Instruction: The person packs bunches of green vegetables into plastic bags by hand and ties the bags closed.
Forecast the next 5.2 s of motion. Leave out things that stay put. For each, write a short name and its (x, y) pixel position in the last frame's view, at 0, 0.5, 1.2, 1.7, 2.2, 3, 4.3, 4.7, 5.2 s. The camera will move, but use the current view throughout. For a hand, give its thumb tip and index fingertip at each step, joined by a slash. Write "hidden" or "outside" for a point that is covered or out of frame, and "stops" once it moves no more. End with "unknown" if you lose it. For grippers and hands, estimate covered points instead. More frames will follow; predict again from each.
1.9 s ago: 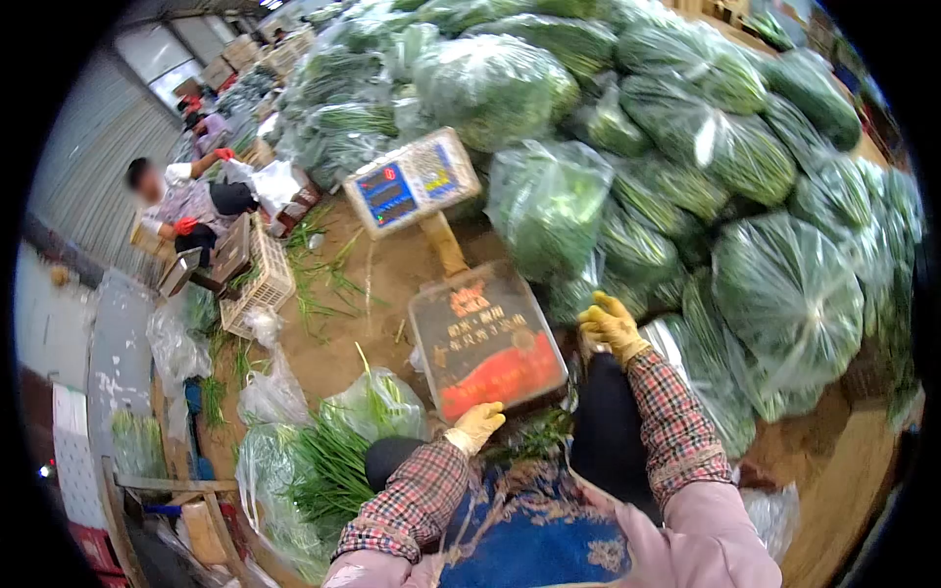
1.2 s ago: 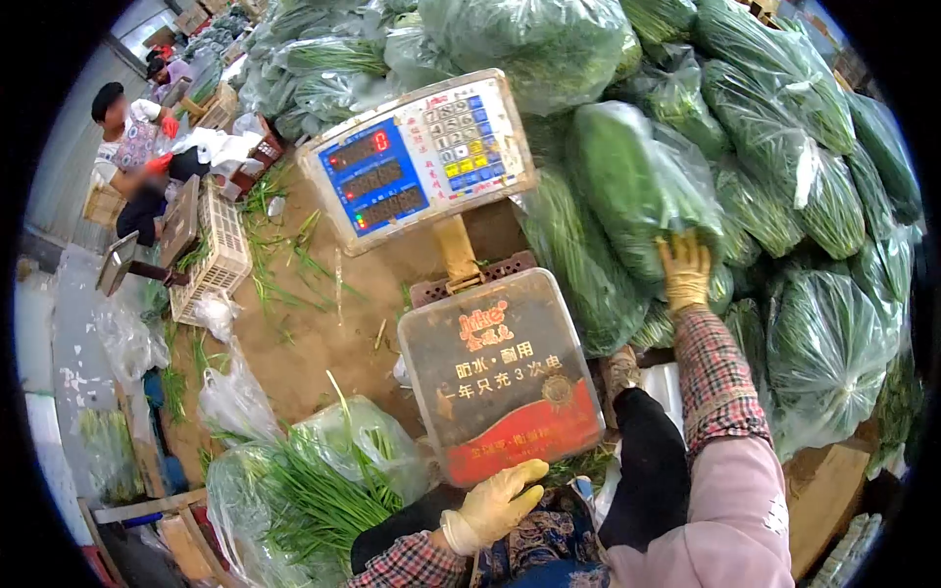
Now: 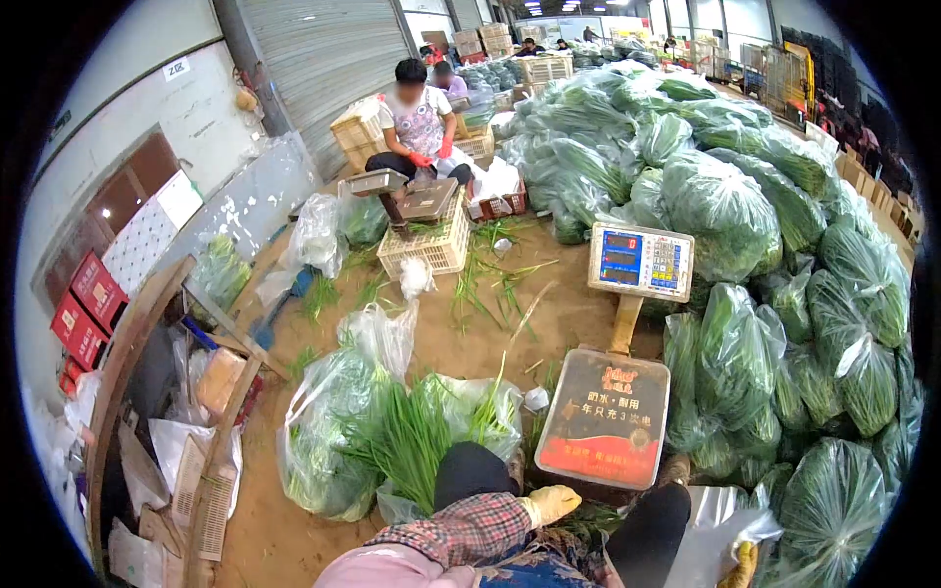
clear plastic packing bag: (723, 544) (659, 476) (514, 405) (554, 436) (542, 440) (527, 479) (567, 505) (605, 490) (578, 457)
left hand: (577, 499)/(574, 497) (582, 467)/(618, 475) (461, 414)/(497, 391) (496, 435)/(510, 417) (489, 400)/(499, 383) (483, 437)/(484, 435) (558, 489)/(554, 494) (564, 505)/(568, 494) (483, 413)/(449, 382)
right hand: (744, 546)/(745, 535) (594, 489)/(591, 479) (577, 433)/(569, 425) (622, 418)/(604, 420) (626, 524)/(632, 506) (619, 496)/(619, 493) (608, 478)/(598, 478) (578, 494)/(573, 483) (698, 432)/(705, 411)

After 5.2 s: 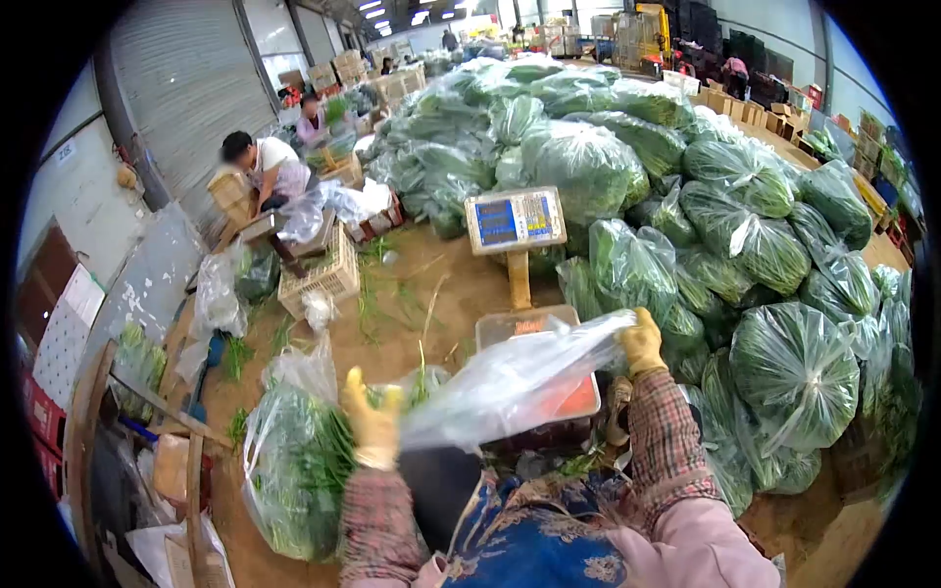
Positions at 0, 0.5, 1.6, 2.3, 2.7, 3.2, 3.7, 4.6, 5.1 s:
clear plastic packing bag: (515, 382) (528, 334) (495, 371) (524, 365) (520, 366) (526, 360) (526, 371) (511, 364) (502, 378)
left hand: (419, 377)/(381, 361) (390, 327)/(382, 314) (365, 350)/(384, 343) (438, 332)/(429, 321) (521, 398)/(517, 375) (529, 410)/(527, 403) (388, 404)/(377, 389) (420, 405)/(417, 397) (387, 406)/(380, 372)
right hand: (609, 326)/(606, 307) (671, 305)/(664, 291) (609, 340)/(610, 330) (636, 387)/(643, 383) (623, 361)/(638, 331) (543, 385)/(545, 372) (559, 433)/(554, 426) (536, 426)/(530, 423) (425, 436)/(419, 436)

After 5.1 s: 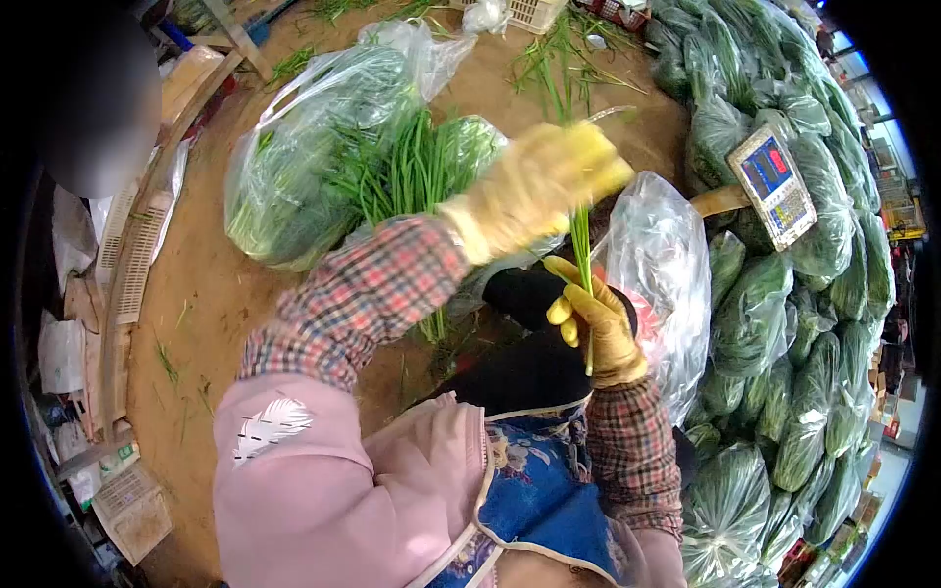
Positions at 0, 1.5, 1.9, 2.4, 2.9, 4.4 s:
clear plastic packing bag: (654, 287) (654, 287) (654, 287) (654, 287) (654, 287) (679, 274)
bunch of garlic chives: (404, 184) (428, 237) (442, 240) (489, 196) (520, 201) (616, 239)
left hand: (568, 203)/(622, 171) (439, 289)/(463, 292) (456, 290)/(484, 289) (498, 252)/(510, 244) (503, 259)/(522, 258) (643, 191)/(642, 184)
right hand: (574, 285)/(557, 266) (498, 279)/(490, 271) (516, 271)/(506, 262) (495, 292)/(532, 244) (514, 279)/(513, 259) (662, 306)/(677, 268)

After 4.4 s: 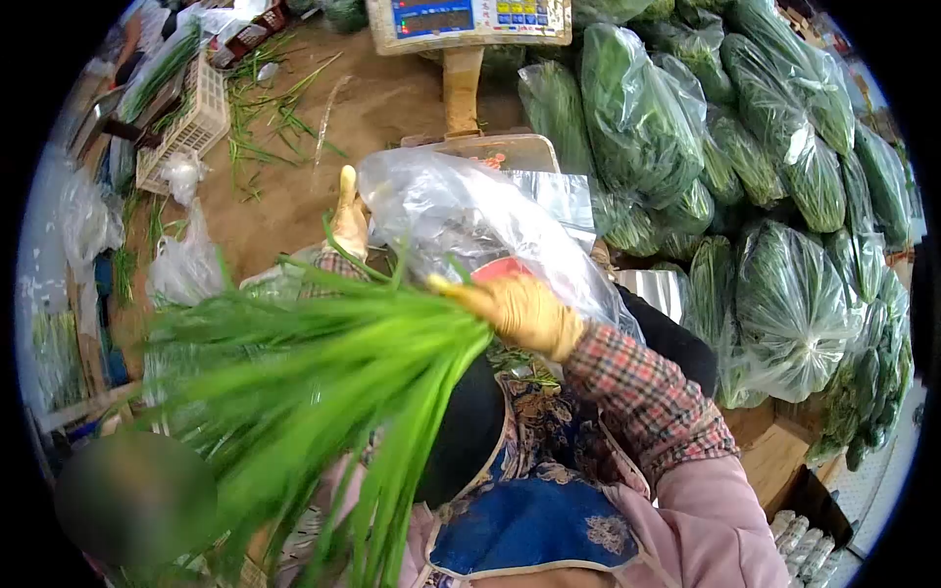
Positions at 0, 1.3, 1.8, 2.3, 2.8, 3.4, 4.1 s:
clear plastic packing bag: (478, 228) (513, 185) (490, 178) (420, 214) stops
bunch of garlic chives: (331, 375) (489, 168) (478, 177) (433, 190) stops
large open bag of chives: (279, 282) (279, 282) (279, 282) (308, 357) (296, 366) (298, 358) (305, 346)
left hand: (335, 236)/(340, 214) (387, 188)/(390, 207) (377, 302)/(359, 271) (344, 356)/(318, 347) (376, 373)/(378, 357) (240, 325)/(224, 318) (355, 333)/(302, 299)
right hand: (482, 305)/(437, 272) (571, 290)/(581, 255) (554, 252)/(555, 209) (412, 320)/(398, 296) (380, 359)/(381, 328) (349, 283)/(362, 242) (347, 301)/(337, 271)

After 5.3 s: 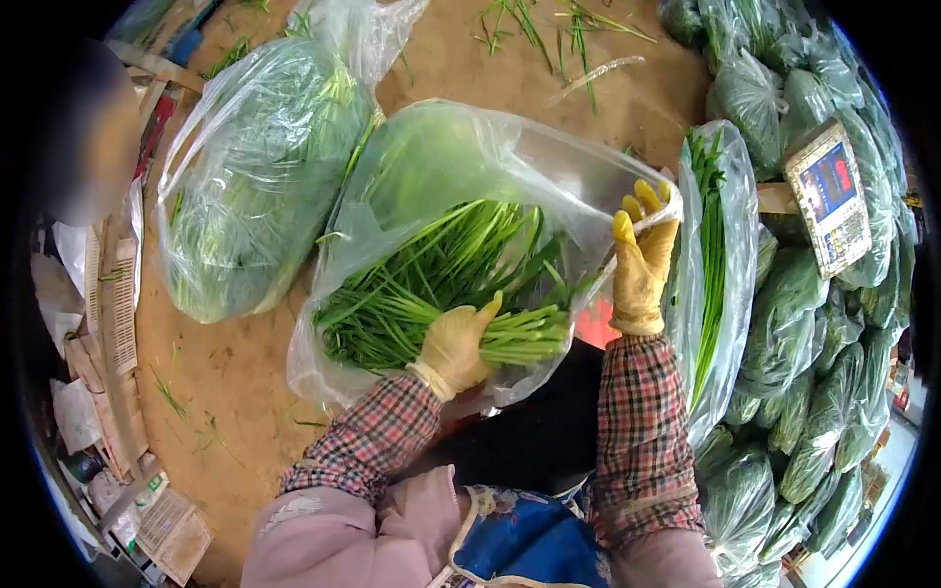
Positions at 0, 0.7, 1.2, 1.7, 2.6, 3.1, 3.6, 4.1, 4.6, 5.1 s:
large open bag of chives: (463, 250) (441, 264) (412, 290) (412, 290) (412, 290) (412, 290) (435, 263) (437, 243) stops
bunch of garlic chives: (456, 331) (274, 331) (268, 373) (286, 377) (383, 352) (392, 349) (388, 369) (386, 441) (384, 454) (368, 453)
left hand: (494, 343)/(499, 291) (312, 311)/(295, 270) (314, 347)/(301, 297) (320, 364)/(331, 303) (411, 367)/(403, 314) (486, 373)/(475, 334) (440, 432)/(441, 417) (483, 348)/(514, 334) (416, 369)/(438, 338) (392, 341)/(444, 340)
right hand: (620, 214)/(662, 182) (633, 252)/(632, 241) (442, 409)/(443, 391) (356, 357)/(342, 368) (688, 240)/(626, 161) (496, 407)/(497, 331) (512, 327)/(519, 300) (508, 443)/(523, 424) (472, 472)/(481, 441) (469, 442)/(467, 432)

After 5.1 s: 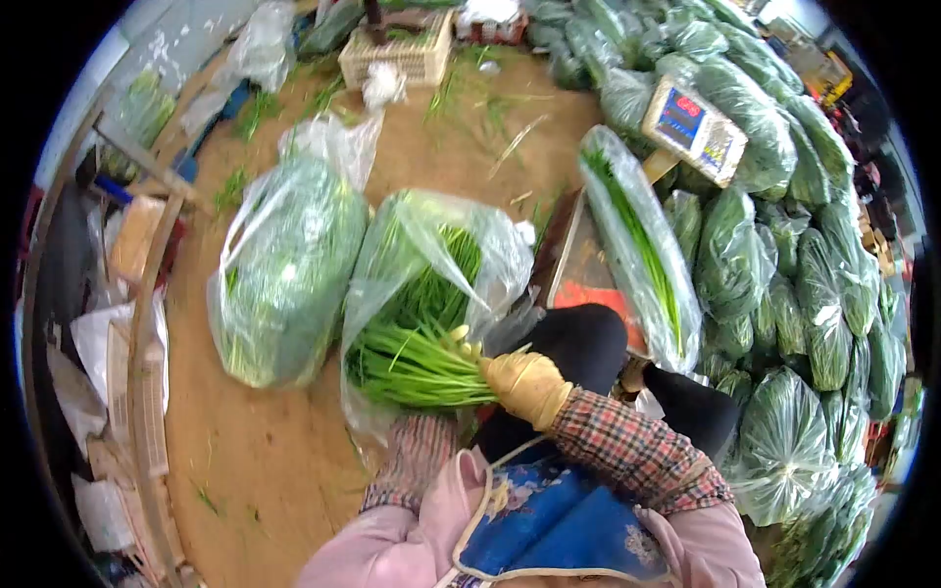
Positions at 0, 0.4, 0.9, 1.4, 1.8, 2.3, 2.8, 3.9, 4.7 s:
clear plastic packing bag: (640, 247) (640, 247) (640, 247) (629, 247) (655, 265) (609, 252) (626, 263) (638, 246) (638, 246)
bunch of garlic chives: (637, 240) (637, 240) (637, 240) (613, 240) hidden hidden hidden hidden hidden
bunch of garlic chives: (423, 367) (397, 330) (439, 252) (531, 202) (533, 209) (621, 230) (622, 259) (635, 243) (635, 243)
left hand: (424, 334)/(460, 324) (417, 297)/(450, 285) (533, 173)/(532, 180) (581, 140)/(589, 149) (558, 101)/(561, 104) (543, 163)/(527, 163) (582, 147)/(577, 152) (478, 370)/(473, 365) (414, 373)/(400, 373)
right hand: (497, 375)/(493, 366) (493, 354)/(469, 329) (672, 288)/(681, 223) (656, 241)/(676, 199) (671, 295)/(671, 280) (669, 318)/(674, 292) (690, 322)/(703, 316) (546, 292)/(537, 266) (483, 362)/(494, 356)

